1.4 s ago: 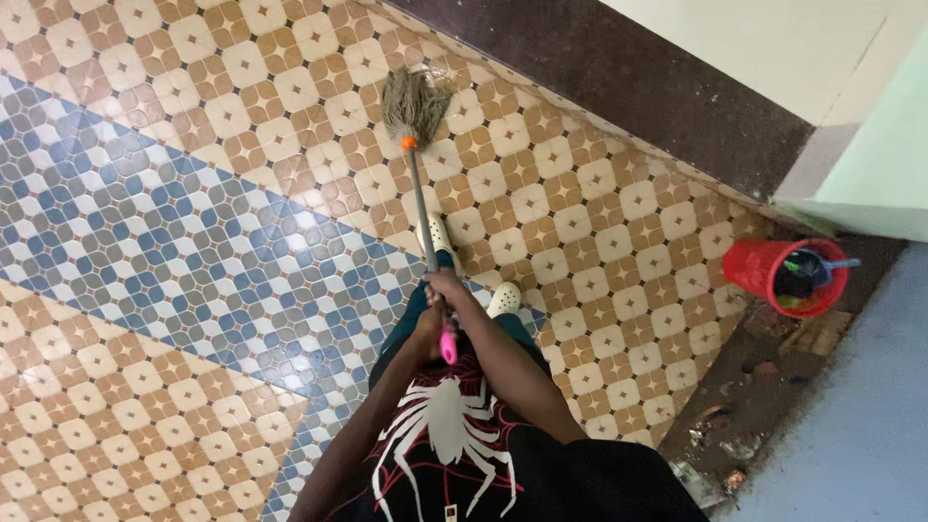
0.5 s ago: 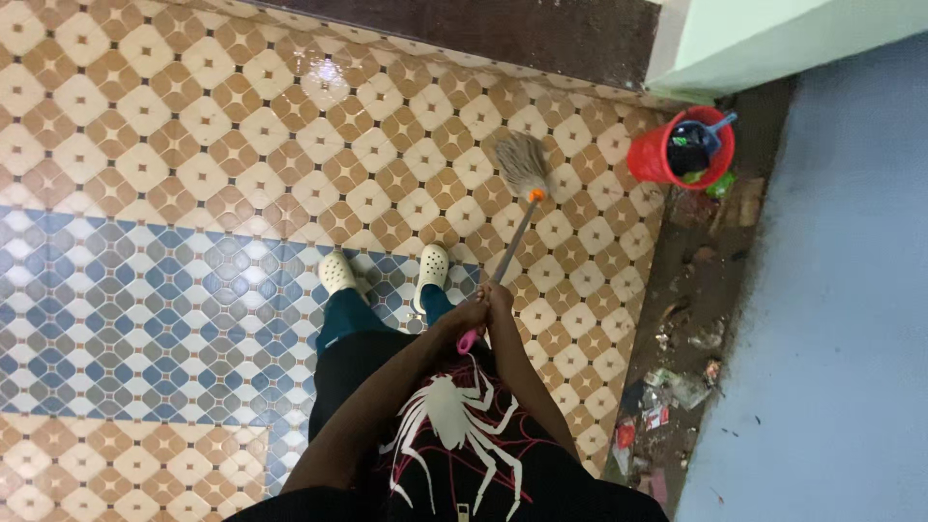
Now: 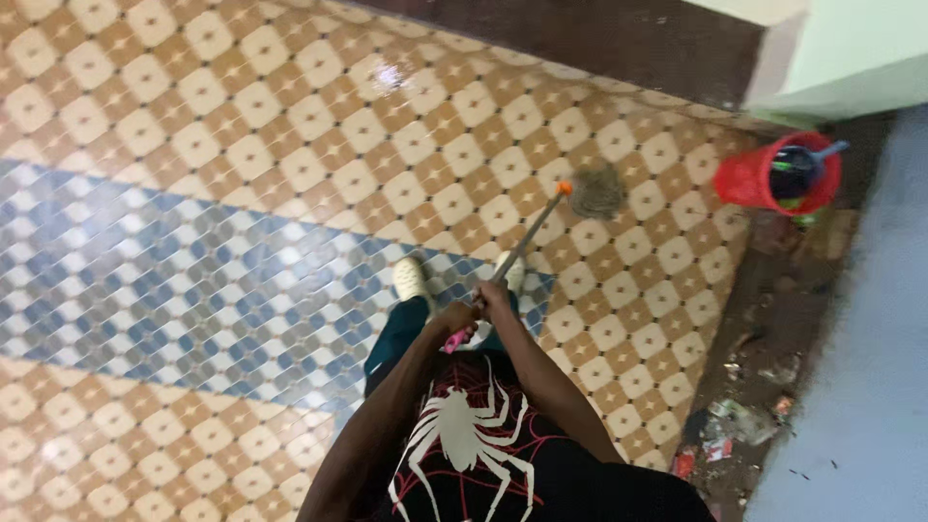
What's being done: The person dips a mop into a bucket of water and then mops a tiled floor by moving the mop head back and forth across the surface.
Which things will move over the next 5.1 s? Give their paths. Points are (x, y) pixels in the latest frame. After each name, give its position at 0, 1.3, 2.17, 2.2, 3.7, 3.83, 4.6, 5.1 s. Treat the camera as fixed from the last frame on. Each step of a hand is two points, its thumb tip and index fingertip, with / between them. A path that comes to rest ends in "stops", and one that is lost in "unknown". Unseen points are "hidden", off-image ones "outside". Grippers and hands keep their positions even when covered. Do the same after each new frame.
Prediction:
string mop with grey handle: (535, 226) (581, 334) (481, 344) (465, 342) (573, 462) (552, 471) (307, 479) (412, 497)
left hand: (489, 321)/(487, 328) (582, 437)/(581, 434) (430, 412)/(429, 429) (413, 413)/(415, 430) outside outside outside outside
right hand: (469, 277)/(470, 282) (551, 385)/(550, 387) (422, 391)/(425, 392) (408, 395)/(412, 394) (526, 493)/(529, 496) (510, 494)/(510, 501) outside outside

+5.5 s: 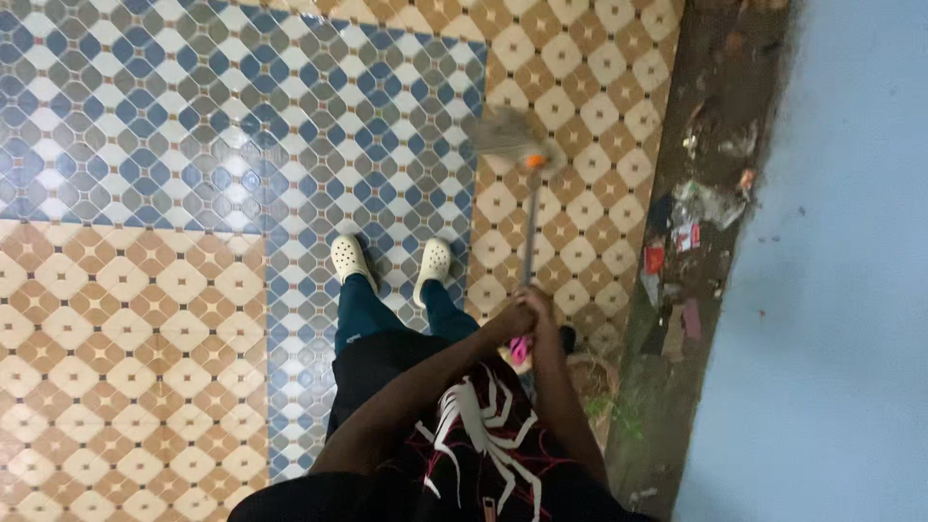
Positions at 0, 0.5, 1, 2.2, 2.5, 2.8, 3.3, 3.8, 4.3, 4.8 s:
string mop with grey handle: (529, 223) (610, 232) (334, 218) (448, 296) (493, 327) (440, 332) (233, 379) (284, 391) (457, 416) (434, 445)
left hand: (538, 328)/(534, 325) (533, 312)/(523, 336) (328, 315)/(336, 331) (486, 386)/(482, 384) (467, 400)/(466, 410) (410, 404)/(410, 416) (275, 464)/(289, 484) (343, 454)/(362, 459) (465, 504)/(460, 497) (402, 501)/(397, 505)
right hand: (511, 282)/(508, 285) (539, 288)/(542, 291) (318, 297)/(319, 302) (444, 355)/(446, 362) (456, 372)/(454, 375) (391, 381)/(396, 387) (257, 458)/(259, 448) (317, 458)/(319, 441) (443, 478)/(446, 483) (378, 497)/(381, 503)

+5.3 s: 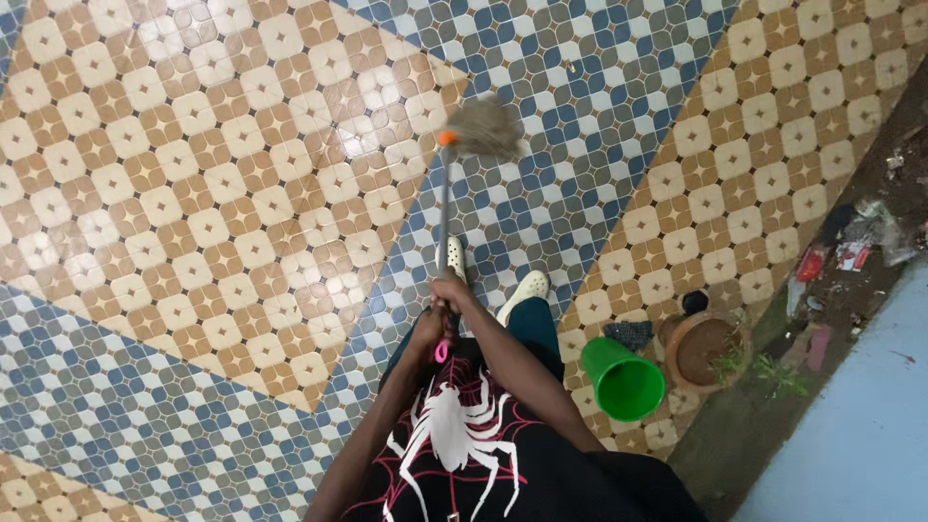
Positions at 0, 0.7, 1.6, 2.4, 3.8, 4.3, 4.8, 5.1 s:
string mop with grey handle: (445, 206) (512, 264) (553, 334) (362, 310) (355, 387) (347, 412) (476, 512) outside
left hand: (442, 296)/(449, 316) (527, 371)/(528, 356) (492, 398)/(491, 404) (402, 392)/(407, 400) (323, 470)/(323, 486) (366, 496)/(372, 510) outside outside
right hand: (429, 288)/(427, 290) (498, 327)/(500, 332) (488, 361)/(493, 367) (365, 376)/(371, 359) (316, 445)/(316, 449) (346, 474)/(355, 455) outside outside

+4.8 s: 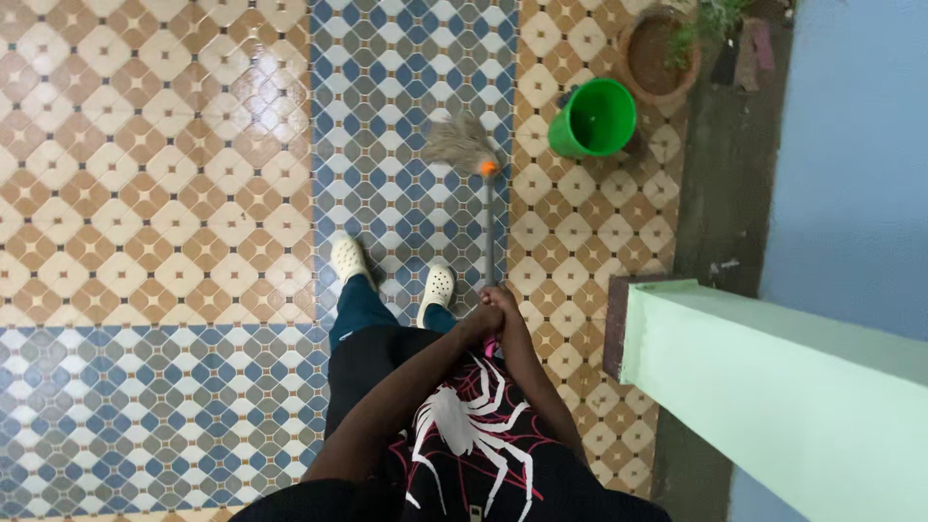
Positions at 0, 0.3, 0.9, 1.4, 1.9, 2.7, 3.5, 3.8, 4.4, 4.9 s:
string mop with grey handle: (489, 228) (511, 249) (318, 246) (265, 302) (449, 346) (366, 379) (320, 435) (424, 442) (500, 467) (365, 476)
left hand: (522, 317)/(507, 321) (489, 316)/(480, 328) (305, 339)/(314, 356) (326, 376)/(344, 379) (469, 436)/(462, 438) (351, 463)/(354, 476) (394, 496)/(405, 501) (476, 507)/(481, 511) outside outside
right hand: (476, 284)/(477, 286) (464, 295)/(466, 300) (292, 330)/(293, 328) (301, 377)/(307, 372) (428, 397)/(433, 400) (343, 445)/(341, 444) (360, 492)/(360, 487) (431, 500)/(431, 497) (457, 497)/(462, 508) outside

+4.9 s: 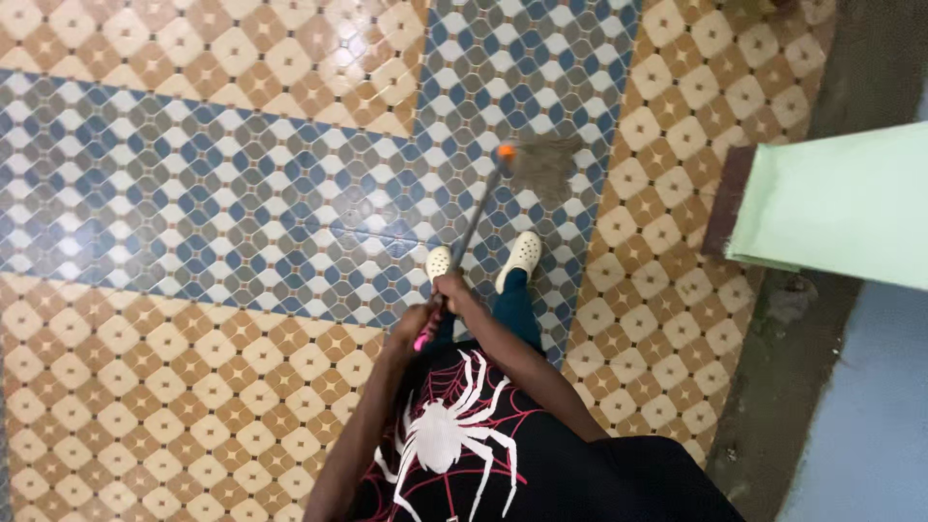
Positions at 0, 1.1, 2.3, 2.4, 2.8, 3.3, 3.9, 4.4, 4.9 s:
string mop with grey handle: (481, 206) (593, 328) (377, 365) (385, 368) (495, 396) (612, 451) (466, 442) (382, 471) (514, 499)
left hand: (438, 297)/(435, 314) (594, 399)/(596, 403) (418, 428)/(428, 447) (429, 431)/(441, 442) (528, 463)/(539, 474) (581, 505)/(580, 520) (443, 517)/outside outside outside
right hand: (429, 279)/(430, 280) (566, 373)/(569, 377) (396, 423)/(399, 426) (407, 425)/(408, 427) (496, 452)/(499, 451) (566, 478)/(569, 485) (428, 495)/(428, 498) outside/(407, 516) outside

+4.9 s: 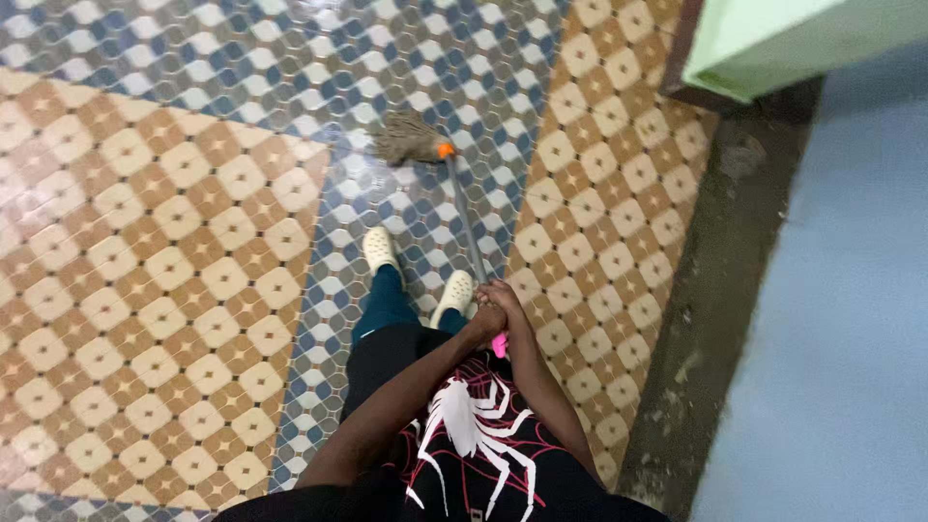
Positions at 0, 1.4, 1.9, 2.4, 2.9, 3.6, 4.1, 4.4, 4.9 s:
string mop with grey handle: (464, 216) (288, 265) (420, 321) (519, 383) (407, 389) (331, 432) (480, 474) (507, 510) (380, 509)
left hand: (514, 304)/(514, 316) (342, 342)/(356, 353) (476, 386)/(481, 398) (509, 450)/(502, 462) (356, 468)/(352, 488) (381, 501)/(393, 518) outside outside outside
right hand: (472, 280)/(472, 281) (315, 336)/(317, 336) (431, 381)/(436, 390) (477, 418)/(479, 428) (351, 443)/(352, 447) (356, 490)/(355, 478) outside outside outside

